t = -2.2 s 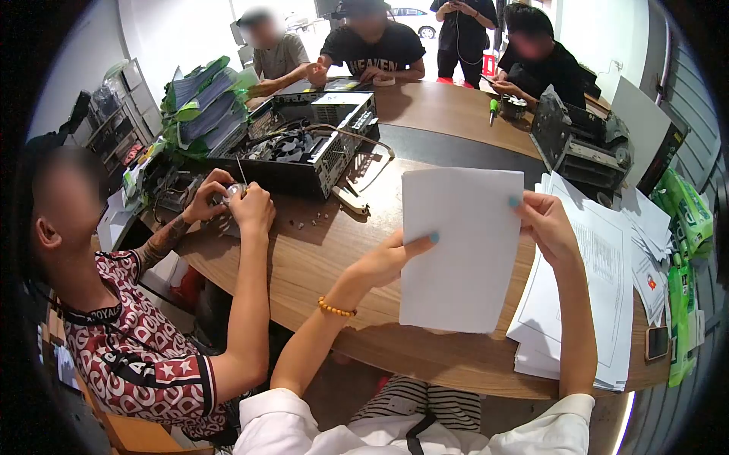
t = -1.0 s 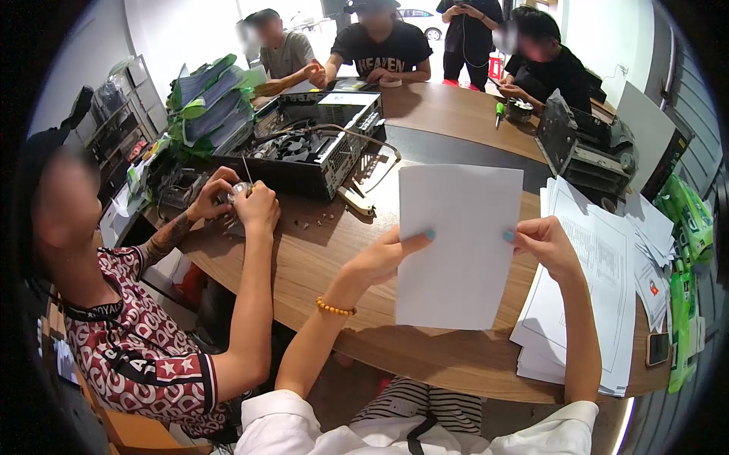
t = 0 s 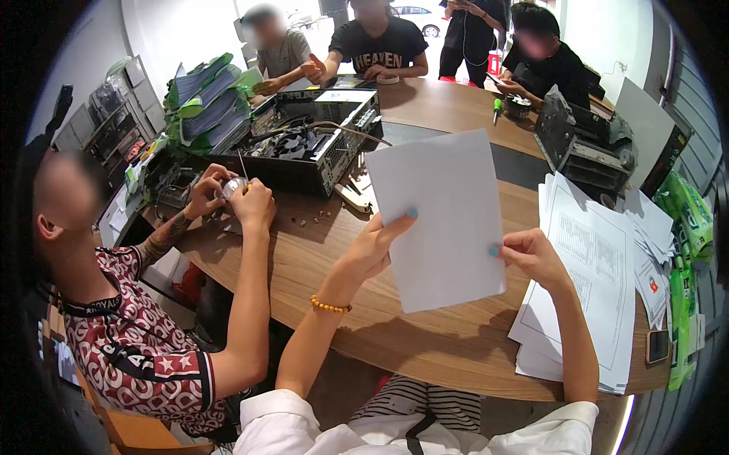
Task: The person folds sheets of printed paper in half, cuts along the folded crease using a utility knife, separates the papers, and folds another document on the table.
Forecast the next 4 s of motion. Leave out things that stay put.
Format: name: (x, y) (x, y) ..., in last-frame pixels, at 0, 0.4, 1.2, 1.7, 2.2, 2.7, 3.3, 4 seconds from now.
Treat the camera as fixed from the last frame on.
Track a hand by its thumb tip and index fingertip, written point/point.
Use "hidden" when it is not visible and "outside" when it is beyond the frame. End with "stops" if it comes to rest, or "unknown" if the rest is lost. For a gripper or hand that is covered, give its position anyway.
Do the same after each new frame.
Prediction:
small folded white paper: (441, 222) (436, 217) (418, 233) (399, 267) (403, 271) (405, 267) stops
green utility knife: hidden hidden (473, 212) (467, 203) (522, 277) (514, 327) (504, 319) (503, 310)
left hand: (412, 215)/(422, 202) (409, 211)/(414, 197) (384, 211)/(386, 203) (414, 271)/(412, 239) (423, 267)/(422, 238) (432, 277)/(417, 242) unknown
right hand: (494, 248)/(487, 250) (496, 249)/(491, 254) (478, 273)/(478, 280) (461, 217)/(477, 210) (525, 291)/(528, 265) (516, 346)/(516, 320) (503, 344)/(509, 316) (507, 334)/(509, 306)

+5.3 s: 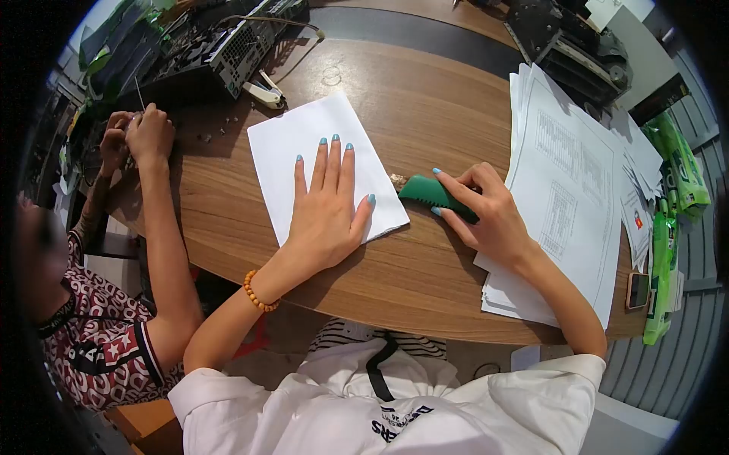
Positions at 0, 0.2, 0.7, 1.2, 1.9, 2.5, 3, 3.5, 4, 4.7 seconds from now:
green utility knife: (431, 192) (431, 190) (432, 191) (430, 187) (426, 182) (412, 165) (417, 163) (413, 154) (427, 164) (404, 161)
right hand: (447, 212)/(441, 177) (445, 211)/(441, 175) (448, 211)/(442, 175) (447, 208)/(443, 172) (441, 203)/(437, 169) (425, 183)/(421, 152) (432, 183)/(427, 150) (428, 172)/(424, 141) (440, 182)/(438, 152) (411, 181)/(418, 151)

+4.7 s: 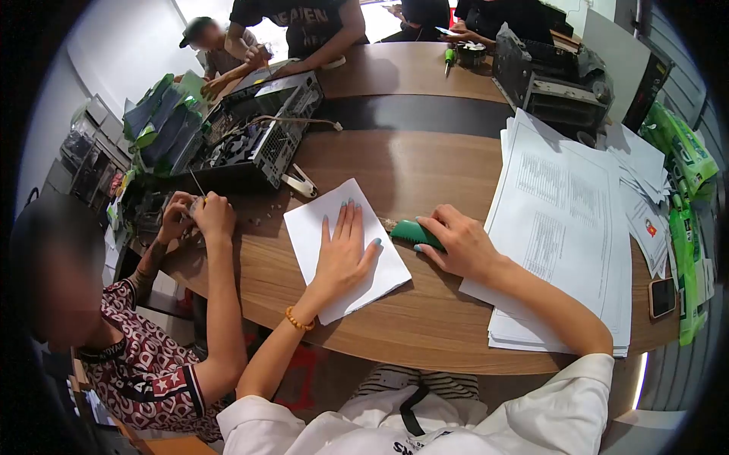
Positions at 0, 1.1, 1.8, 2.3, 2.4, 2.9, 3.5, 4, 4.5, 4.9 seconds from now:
green utility knife: (415, 233) (412, 225) (410, 218) (406, 213) (402, 208) (393, 199) (399, 198) (396, 191) (404, 158) (413, 166)
right hand: (422, 249)/(424, 224) (422, 238)/(421, 214) (421, 233)/(421, 210) (419, 226)/(418, 204) (414, 222)/(413, 201) (405, 212)/(405, 192) (407, 211)/(409, 195) (403, 201)/(402, 182) (404, 167)/(415, 160) (394, 203)/(400, 196)

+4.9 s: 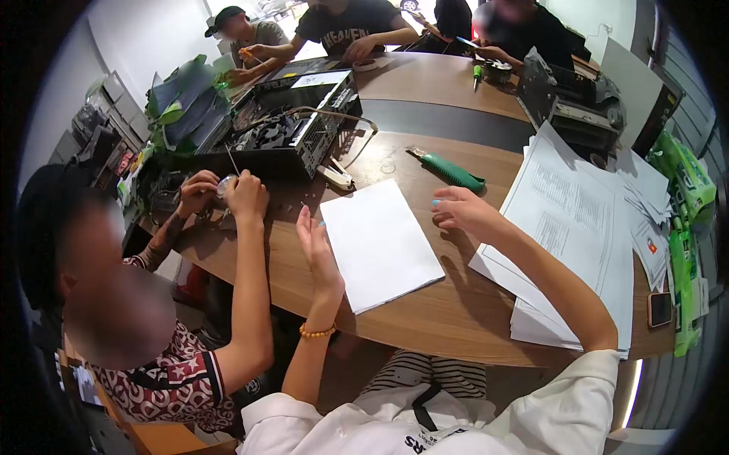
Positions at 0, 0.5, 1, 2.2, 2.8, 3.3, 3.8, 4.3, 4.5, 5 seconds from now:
small folded white paper: (379, 243) (390, 258) (389, 250) (338, 247) (332, 250) stops
large printed paper sheets: (564, 227) (564, 227) (564, 227) (564, 227) (554, 223) (477, 251) (487, 252) (478, 176) (469, 178) (467, 179)
left hand: (319, 220)/(306, 205) (326, 233)/(326, 219) (406, 310)/(397, 268) (348, 256)/(344, 252) (474, 188)/(472, 203) (426, 185)/(441, 172) (423, 201)/(431, 192) (381, 168)/(395, 157) stops
right hand: (434, 202)/(435, 197) (411, 238)/(414, 242) (422, 233)/(427, 237) (452, 261)/(459, 230) (533, 295)/(530, 285) (492, 312)/(489, 304) (476, 179)/(474, 165) (585, 163)/(579, 139) (565, 158)/(558, 151) (560, 160)/(558, 152)

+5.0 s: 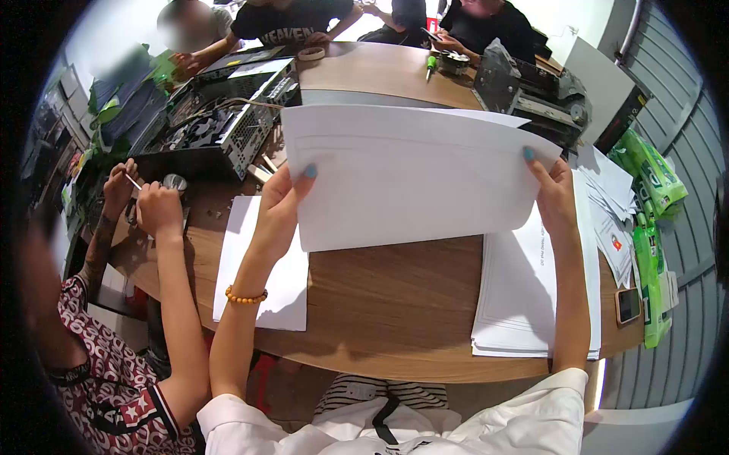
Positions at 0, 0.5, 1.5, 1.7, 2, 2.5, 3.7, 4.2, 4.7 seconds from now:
large printed paper sheets: (416, 176) (415, 182) (417, 185) (418, 189) (423, 182) (421, 180) (444, 153) (430, 165) (430, 184)
left hand: (311, 171)/(325, 156) (305, 175)/(317, 158) (297, 173)/(304, 154) (299, 171)/(309, 159) (306, 172)/(323, 159) (306, 170)/(323, 159) (351, 194)/(353, 142) (353, 178)/(359, 172) (324, 204)/(341, 208)
right hand: (528, 158)/(524, 148) (530, 158)/(527, 140) (539, 162)/(548, 127) (547, 157)/(555, 127) (549, 158)/(554, 134) (545, 155)/(548, 130) (525, 49)/(505, 54) (502, 80)/(489, 84) (488, 119)/(481, 112)

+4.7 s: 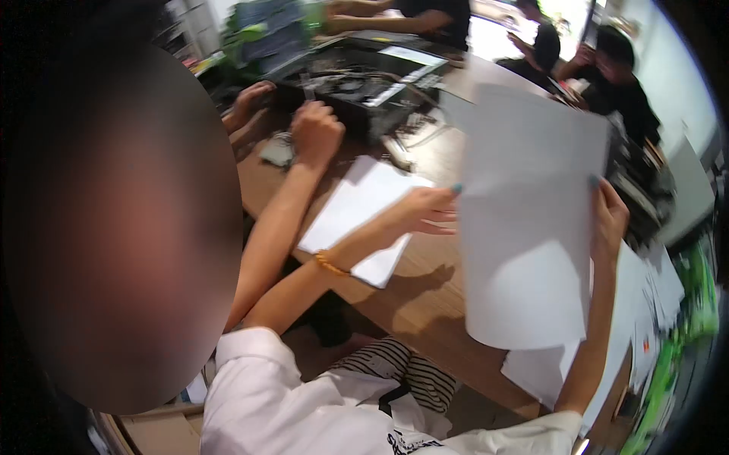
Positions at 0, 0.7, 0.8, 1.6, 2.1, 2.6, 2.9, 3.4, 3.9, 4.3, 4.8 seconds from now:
large printed paper sheets: (530, 216) (565, 212) (574, 231) (553, 253) (518, 251) (520, 245) (526, 246) (538, 235) (538, 235) (541, 233) (525, 246)
left hand: (454, 191)/(460, 202) (583, 298)/(624, 244) (583, 272)/(624, 204) (509, 173)/(508, 190) (478, 207)/(473, 219) (461, 231)/(463, 242) (462, 248)/(462, 262) (461, 255)/(463, 268) (447, 285)/(454, 292) (445, 282)/(452, 287) (439, 261)/(454, 236)
right hand: (592, 182)/(589, 175) (616, 218)/(615, 202) (625, 221)/(620, 209) (612, 227)/(606, 224) (580, 229)/(574, 228) (586, 228)/(579, 228) (590, 231)/(583, 232) (600, 238)/(593, 236) (602, 238)/(596, 237) (605, 240)/(598, 238) (596, 240)/(589, 238)

